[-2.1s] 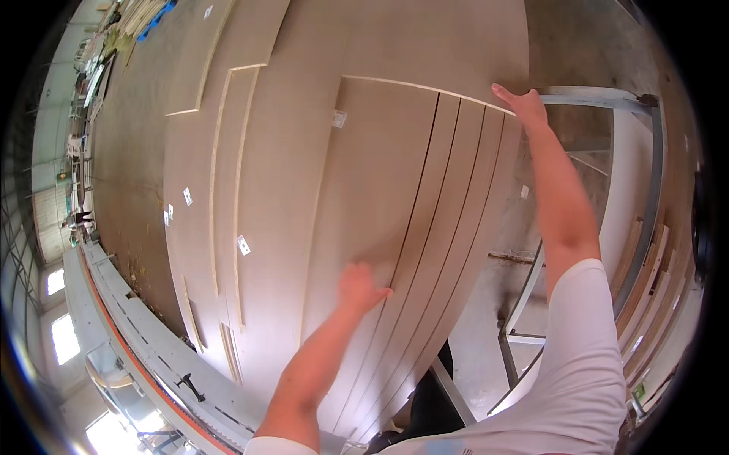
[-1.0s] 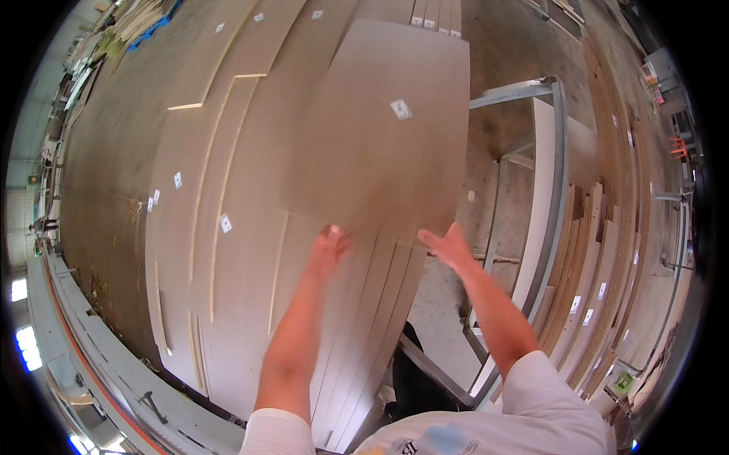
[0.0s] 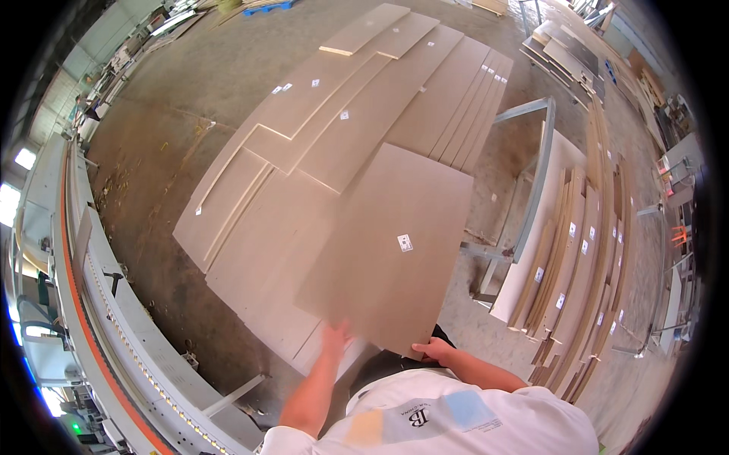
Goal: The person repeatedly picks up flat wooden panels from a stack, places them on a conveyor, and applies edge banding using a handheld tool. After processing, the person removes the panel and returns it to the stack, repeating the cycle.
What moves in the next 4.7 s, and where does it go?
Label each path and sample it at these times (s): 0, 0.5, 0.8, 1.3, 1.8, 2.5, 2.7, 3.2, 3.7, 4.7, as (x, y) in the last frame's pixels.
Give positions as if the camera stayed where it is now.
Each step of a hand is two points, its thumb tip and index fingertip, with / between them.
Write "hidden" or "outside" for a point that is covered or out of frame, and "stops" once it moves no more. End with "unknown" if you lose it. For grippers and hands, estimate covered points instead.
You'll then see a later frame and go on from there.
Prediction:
wide brown wooden panel: (393, 245) (407, 257) (428, 288) (407, 332) (335, 389) outside outside (260, 445) (265, 440) outside
left hand: (346, 320)/(344, 317) (385, 346)/(394, 350) (417, 341)/(420, 340) (384, 306)/(382, 306) (342, 434)/(339, 427) outside outside outside outside outside
right hand: (413, 345)/(413, 343) (446, 355)/(454, 354) (464, 375)/(476, 372) (466, 420)/(468, 416) (467, 389)/(462, 389) (352, 420)/(358, 415) (324, 436)/(331, 430) (301, 425)/(308, 414) (324, 438)/(335, 429) (309, 444)/(318, 441)

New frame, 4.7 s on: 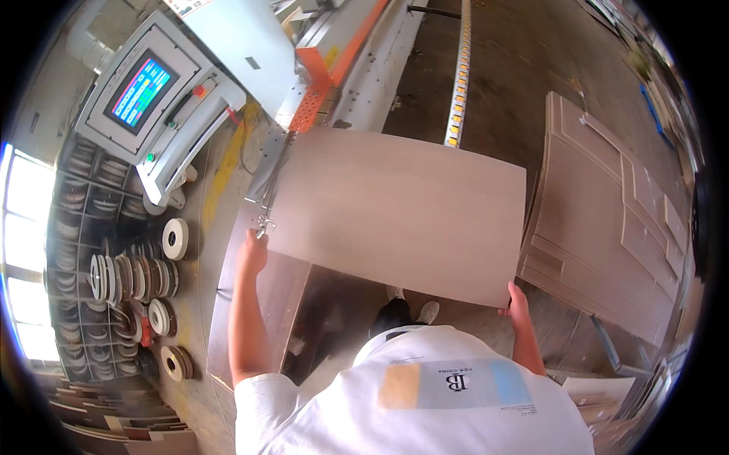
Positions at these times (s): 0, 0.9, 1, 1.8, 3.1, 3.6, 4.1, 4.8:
wide brown wooden panel: (399, 213) (462, 251) (460, 252) (438, 262) (436, 243) (416, 245) (382, 221) (374, 166)
metal air blow gun with hose: (263, 225) (324, 291) (343, 299) (360, 360) (346, 349) (320, 295) (325, 289) (335, 245)
left hand: (265, 236)/(256, 234) (322, 301)/(320, 300) (337, 310)/(331, 305) (350, 368)/(343, 356) (344, 358)/(334, 347) (328, 299)/(326, 302) (339, 297)/(339, 298) (351, 255)/(345, 243)
right hand: (512, 282)/(503, 287) (514, 278)/(501, 285) (513, 277)/(500, 285) (514, 277)/(504, 292) (510, 272)/(500, 278) (516, 271)/(505, 279) (502, 281)/(494, 289) (483, 266)/(490, 265)

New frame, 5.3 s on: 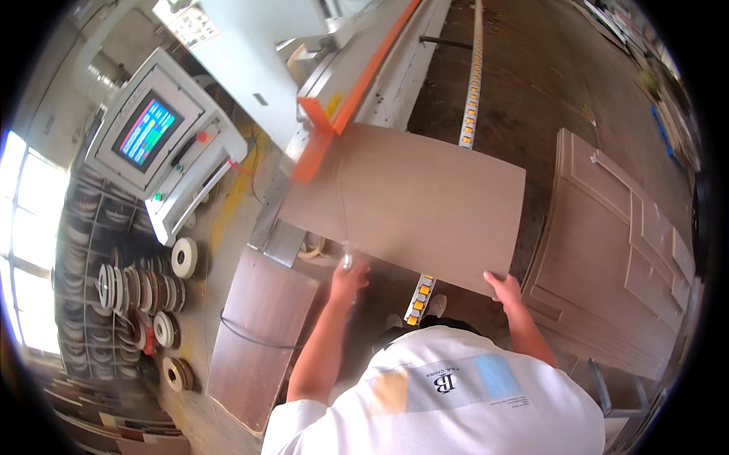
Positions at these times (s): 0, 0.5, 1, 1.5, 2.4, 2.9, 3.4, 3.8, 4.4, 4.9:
wide brown wooden panel: (410, 199) (467, 56) stops
metal air blow gun with hose: (347, 258) (412, 303) (469, 340) (491, 359) (335, 286) (224, 191) (260, 181) (260, 181) hidden hidden
left hand: (361, 262)/(360, 254) (401, 315)/(398, 301) (456, 341)/(450, 326) (477, 360)/(472, 346) (323, 269)/(319, 258) (237, 184)/(232, 186) (262, 180)/(259, 178) (477, 297)/(481, 288) (517, 319)/(523, 305) (528, 327)/(532, 317)
right hand: (486, 275)/(491, 274) (542, 332)/(538, 332) (414, 416)/(407, 415) (441, 413)/(436, 411) (490, 373)/(483, 376) (476, 383)/(475, 381) (467, 395)/(463, 394) (500, 368)/(493, 370) (522, 333)/(513, 336) (532, 340)/(525, 338)

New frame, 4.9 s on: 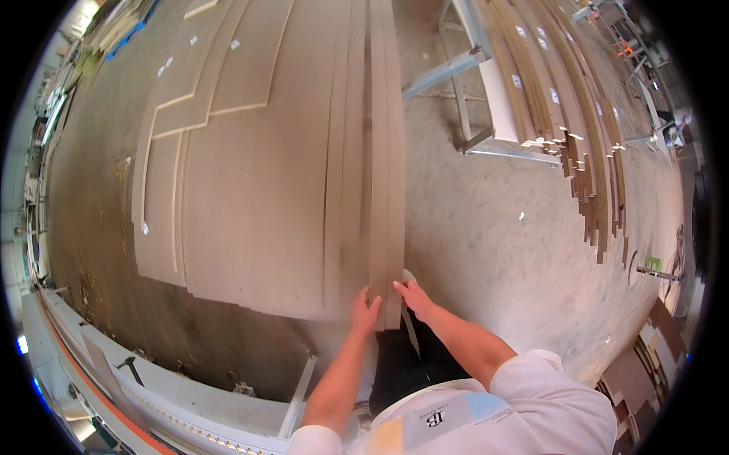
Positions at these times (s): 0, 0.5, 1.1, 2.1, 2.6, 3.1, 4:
pair of long narrow wooden strips: (385, 131) (446, 100) (595, 139) (585, 101) (598, 123) (598, 120) (581, 109)
left hand: (381, 299)/(365, 286) (441, 335)/(428, 300) (534, 190)/(527, 177) (550, 109)/(557, 126) (574, 147)/(577, 157) (577, 141)/(575, 148) (571, 126)/(562, 118)
right hand: (395, 282)/(394, 285) (437, 299)/(433, 294) (612, 335)/(598, 302) (537, 397)/(553, 388) (547, 368)/(557, 359) (564, 341)/(571, 334) (571, 295)/(575, 290)

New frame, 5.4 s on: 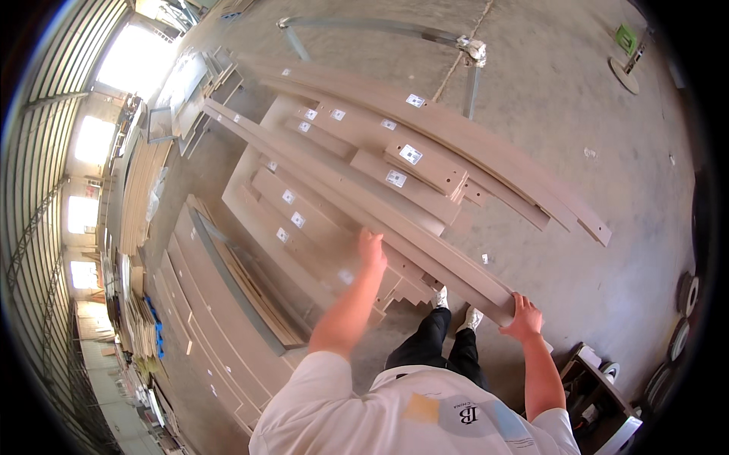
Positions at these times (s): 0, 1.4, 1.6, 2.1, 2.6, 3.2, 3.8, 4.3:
pair of long narrow wooden strips: (362, 216) (345, 200) stops
long narrow wooden strip: hidden (279, 357) (279, 357) (279, 357) (284, 359) (275, 360) (257, 409) (321, 411)
left hand: (380, 234)/(371, 225) (397, 418)/(399, 416) (384, 423)/(386, 424) (372, 420)/(360, 424) (377, 415)/(360, 421) (376, 417)/(362, 417) (294, 449)/(309, 445) (268, 397)/(273, 385)
right hand: (504, 330)/(517, 293) (474, 320)/(473, 307) (456, 354)/(459, 347) (450, 407)/(456, 401) (432, 422)/(437, 417) (399, 434)/(403, 425) outside outside

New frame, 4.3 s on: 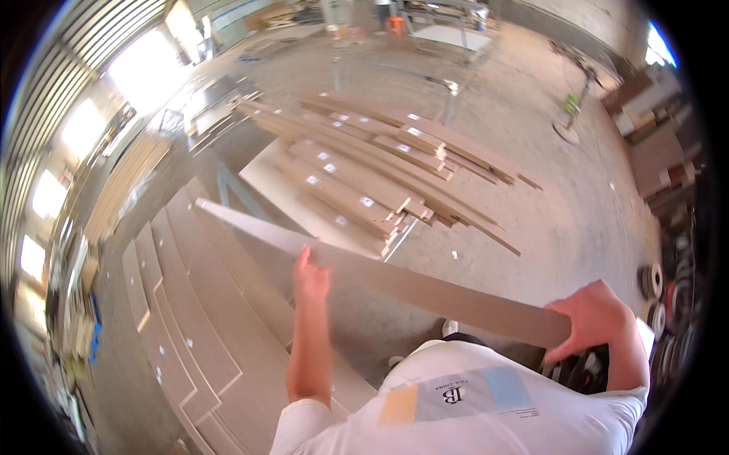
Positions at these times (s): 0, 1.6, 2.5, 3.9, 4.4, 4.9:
long narrow wooden strip: (359, 271) (444, 135) (423, 126) (395, 125) stops
long narrow wooden strip: hidden hidden hidden (298, 331) (298, 300) (358, 263)
left hand: (307, 248)/(313, 239) (454, 144)/(454, 147) (463, 270)/(458, 274) (393, 414)/(381, 422) (377, 366)/(382, 366) (347, 277)/(358, 269)
right hand: (554, 354)/(553, 314) (560, 216)/(566, 204) (501, 164)/(504, 153) (476, 324)/(477, 320) (407, 377)/(402, 353) (539, 346)/(525, 317)

